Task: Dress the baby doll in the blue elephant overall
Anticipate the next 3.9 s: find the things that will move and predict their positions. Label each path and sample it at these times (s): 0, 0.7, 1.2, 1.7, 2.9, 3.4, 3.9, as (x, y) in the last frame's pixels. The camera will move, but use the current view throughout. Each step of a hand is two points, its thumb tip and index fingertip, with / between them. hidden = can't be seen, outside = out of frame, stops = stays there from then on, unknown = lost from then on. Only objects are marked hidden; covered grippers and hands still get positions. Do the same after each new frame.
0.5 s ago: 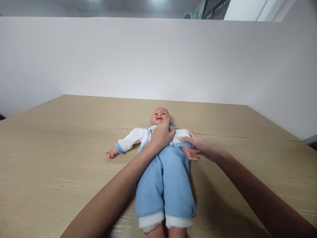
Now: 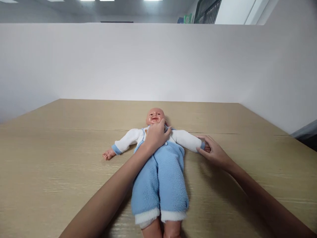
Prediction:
left hand: (170, 128)/(168, 126) (138, 142)/(137, 147) (136, 146)/(137, 146) (137, 147)/(139, 150) (140, 145)/(141, 145) (138, 144)/(138, 146) (138, 142)/(138, 143)
right hand: (198, 149)/(195, 139) (178, 144)/(179, 152) (175, 142)/(174, 141) (175, 144)/(175, 143) (175, 143)/(175, 142) (174, 143)/(176, 143) (182, 144)/(185, 141)

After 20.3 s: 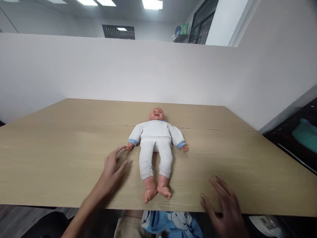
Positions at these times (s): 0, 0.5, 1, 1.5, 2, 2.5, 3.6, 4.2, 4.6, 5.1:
blue elephant overall: (171, 225) (171, 225) (170, 198) (168, 159) (157, 142) (162, 141) (157, 143) (162, 143) (167, 138) (158, 174)
left hand: (128, 158)/(126, 147) (154, 230)/(155, 211) outside/(153, 224) (150, 140)/(152, 139) (160, 105)/(158, 105) (156, 111)/(157, 109) (149, 121)/(153, 119) (148, 125)/(147, 127) (152, 135)/(161, 129) (148, 172)/(148, 173)

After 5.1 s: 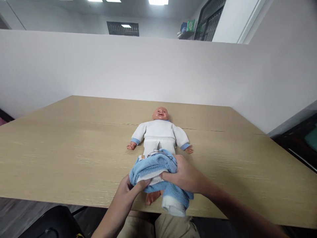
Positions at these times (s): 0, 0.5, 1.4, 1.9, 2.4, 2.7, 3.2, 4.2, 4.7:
blue elephant overall: (161, 176) (160, 176) (157, 178) (157, 172) (158, 164) (160, 164) (163, 164) (169, 165) (168, 164)
left hand: (151, 175)/(151, 176) (152, 173)/(153, 173) (147, 178)/(147, 172) (144, 170)/(142, 161) (143, 162)/(144, 151) (139, 163)/(141, 150) (164, 150)/(159, 149) (161, 167)/(165, 162) (155, 169)/(162, 162)
right hand: (161, 174)/(160, 171) (162, 172)/(159, 165) (157, 172)/(157, 164) unknown

